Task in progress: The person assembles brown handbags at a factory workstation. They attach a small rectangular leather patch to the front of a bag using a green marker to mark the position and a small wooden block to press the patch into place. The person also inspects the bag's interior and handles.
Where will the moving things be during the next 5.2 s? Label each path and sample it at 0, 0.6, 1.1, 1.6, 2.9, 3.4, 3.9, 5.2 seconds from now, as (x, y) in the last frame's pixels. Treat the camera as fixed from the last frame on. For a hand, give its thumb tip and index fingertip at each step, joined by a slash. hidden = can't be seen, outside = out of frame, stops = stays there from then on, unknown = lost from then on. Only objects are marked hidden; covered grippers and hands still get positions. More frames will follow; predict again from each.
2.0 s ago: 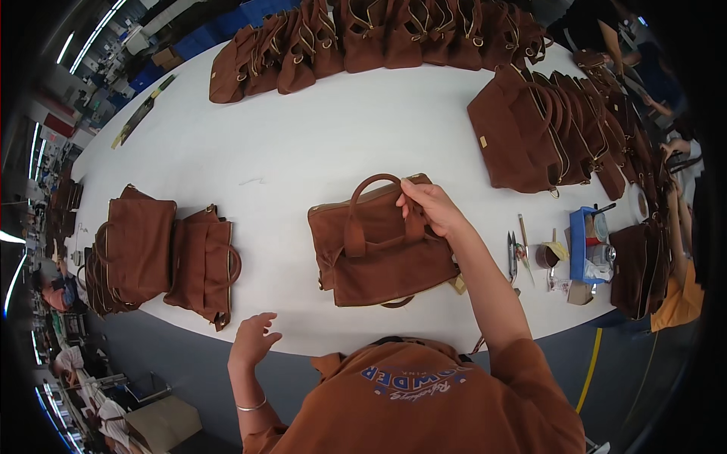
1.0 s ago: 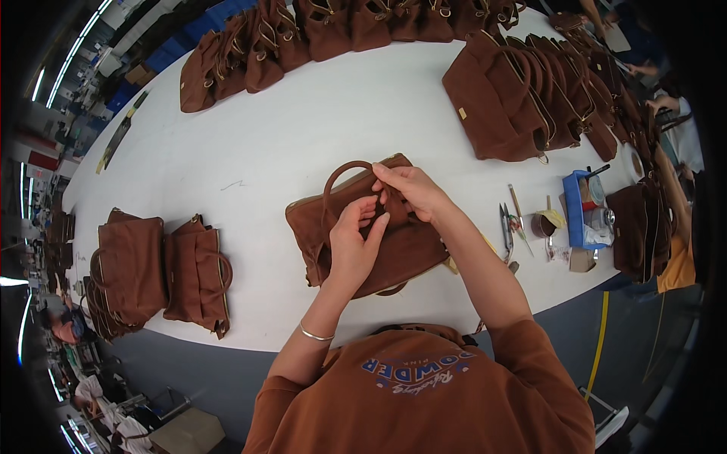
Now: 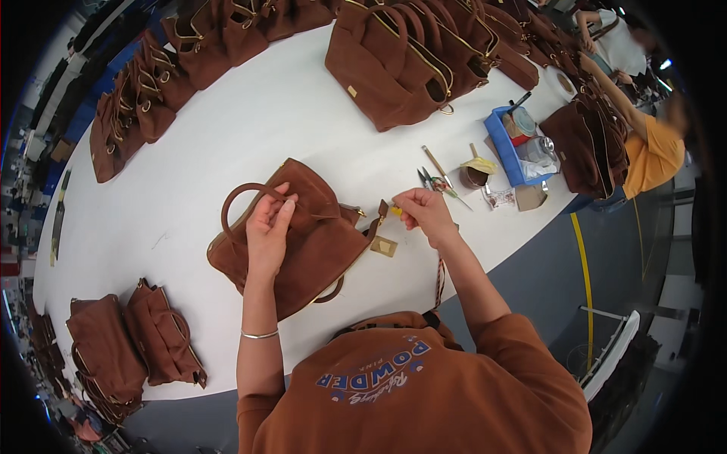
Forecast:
brown handbag: (291, 238) (280, 250) (278, 252) (273, 254) stops
green marker pen with braided cord: hidden (452, 189) (352, 148) (318, 166) (321, 180) (323, 179) (320, 185) (326, 182)
right hand: (396, 198)/(396, 202) (462, 202)/(461, 192) (328, 175)/(335, 163) (291, 190)/(290, 194) (289, 197)/(295, 188) (290, 198)/(298, 188) stops

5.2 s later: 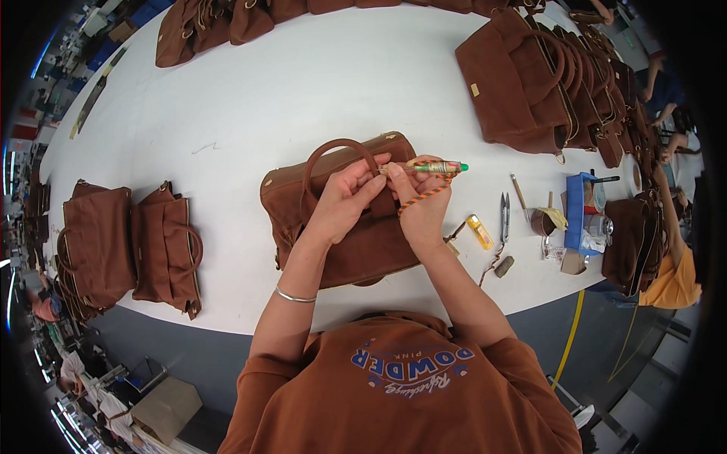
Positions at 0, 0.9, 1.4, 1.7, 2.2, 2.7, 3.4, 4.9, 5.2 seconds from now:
green marker pen with braided cord: (434, 168) (434, 166) (436, 172) (436, 170) (435, 168) (435, 167) (427, 174) (428, 142) (428, 143)

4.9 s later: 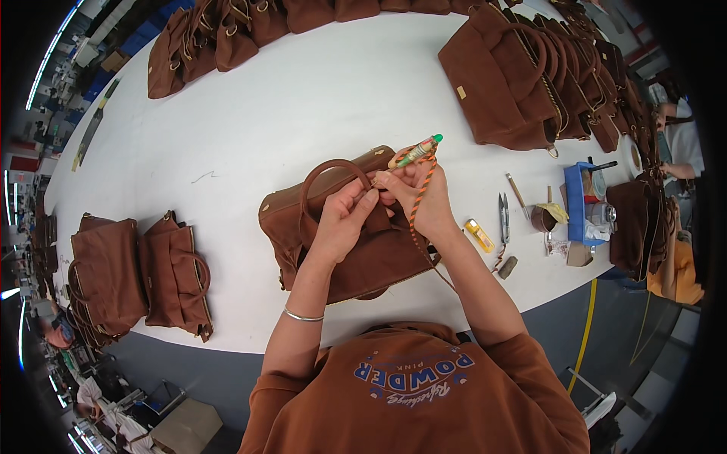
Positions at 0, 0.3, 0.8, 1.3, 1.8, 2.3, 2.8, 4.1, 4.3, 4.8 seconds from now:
green marker pen with braided cord: (416, 153) (415, 154) (418, 168) (427, 171) (426, 170) (427, 171) (425, 171) (414, 182) (410, 191) (474, 186)
left hand: (377, 191)/(385, 178) (376, 192)/(384, 177) (376, 193)/(380, 175) (377, 193)/(382, 171) (377, 192)/(383, 172) (378, 192)/(382, 173) (377, 194)/(380, 176) (367, 189)/(380, 182) (369, 185)/(382, 182) (370, 181)/(381, 192)
right hand: (379, 174)/(384, 179) (381, 171)/(385, 176) (379, 181)/(386, 177) (388, 180)/(394, 181) (387, 180)/(392, 180) (390, 178)/(396, 178) (391, 181)/(396, 176) (380, 188)/(387, 183) (378, 191)/(385, 186) (429, 189)/(442, 181)

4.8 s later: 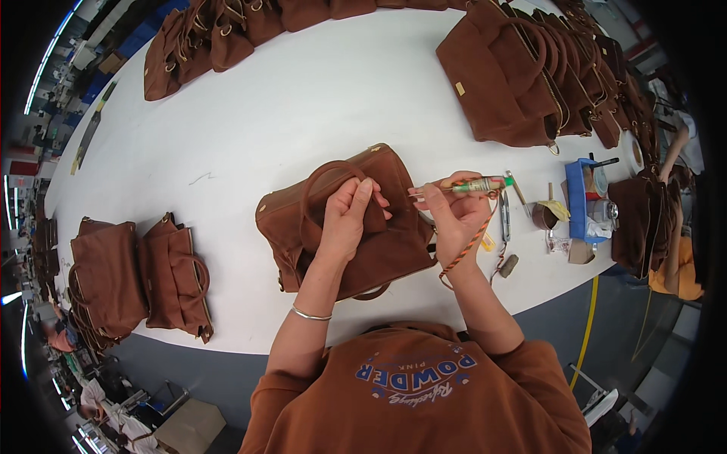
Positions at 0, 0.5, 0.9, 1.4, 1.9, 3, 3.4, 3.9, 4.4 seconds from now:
green marker pen with braided cord: (474, 185) (488, 187) (513, 217) (444, 211) stops
yellow lighter: (487, 242) (487, 242) (487, 242) (487, 242) (478, 223) (454, 207) (476, 217) (486, 224) (486, 224)
left hand: (368, 180)/(380, 192) (366, 180)/(379, 193) (368, 185)/(379, 199) (365, 199)/(362, 189) (364, 200)/(369, 190) (376, 213)/(370, 192) (374, 211)/(373, 194) (346, 173)/(367, 183) (296, 201)/(313, 193)
right hand: (428, 188)/(441, 180) (456, 194)/(460, 191) (494, 225)/(497, 220) (453, 242)/(460, 228) (473, 231)/(475, 216) (458, 206)/(455, 213) (464, 227)/(475, 208) (379, 232)/(382, 229) (385, 212)/(393, 220)

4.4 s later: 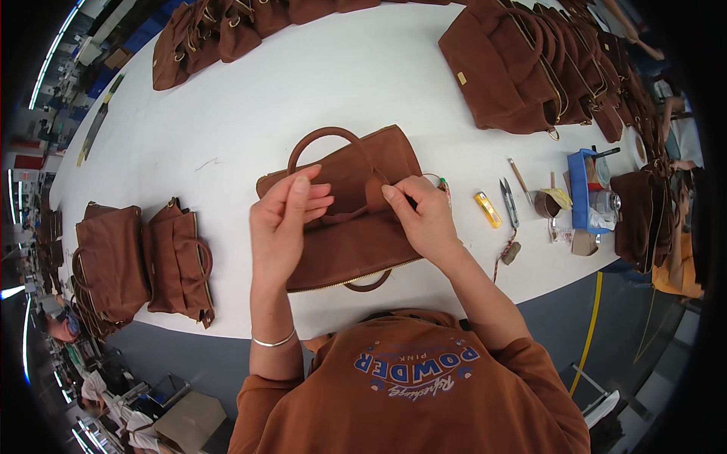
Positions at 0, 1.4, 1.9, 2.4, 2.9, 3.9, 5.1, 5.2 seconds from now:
left hand: (300, 175)/(317, 170) (354, 195)/(359, 158) (333, 200)/(314, 166) (364, 193)/(345, 154) (355, 193)/(349, 161) (244, 243)/(237, 229) (221, 229)/(232, 233) (219, 242)/(222, 237)
right hand: (386, 191)/(395, 200) (372, 199)/(381, 208) (382, 193)/(393, 208) (380, 197)/(388, 208) (372, 190)/(383, 202) (387, 194)/(401, 205) stops

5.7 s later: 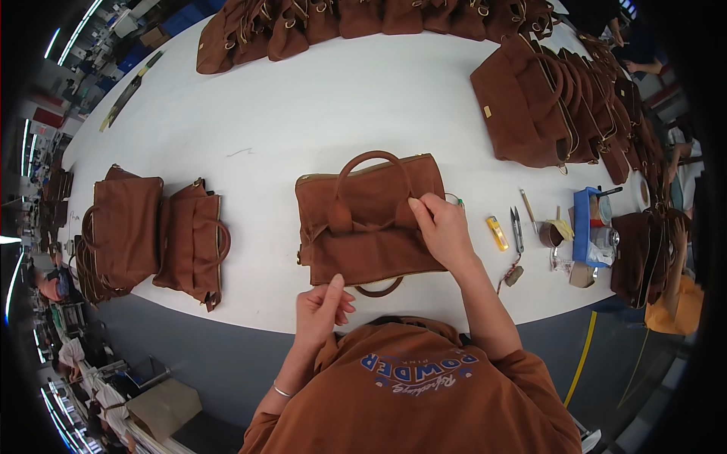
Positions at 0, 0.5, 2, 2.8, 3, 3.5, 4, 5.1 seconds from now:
brown handbag: (371, 220) (369, 224) (361, 252) (354, 246) (355, 247) (356, 214) (353, 187) (360, 182)
left hand: (335, 278)/(346, 301) (365, 258)/(373, 271) (334, 218)/(353, 249) (327, 211)/(341, 237) (328, 207)/(343, 234) (349, 171)/(361, 161) (430, 237)/(427, 183) (431, 191)/(431, 181)
right hand: (412, 202)/(422, 215) (401, 234)/(395, 224) (380, 179)/(381, 195) (414, 246)/(415, 182) (415, 242)/(413, 180) (441, 184)/(433, 169) (470, 190)/(461, 185) (456, 212)/(460, 192)

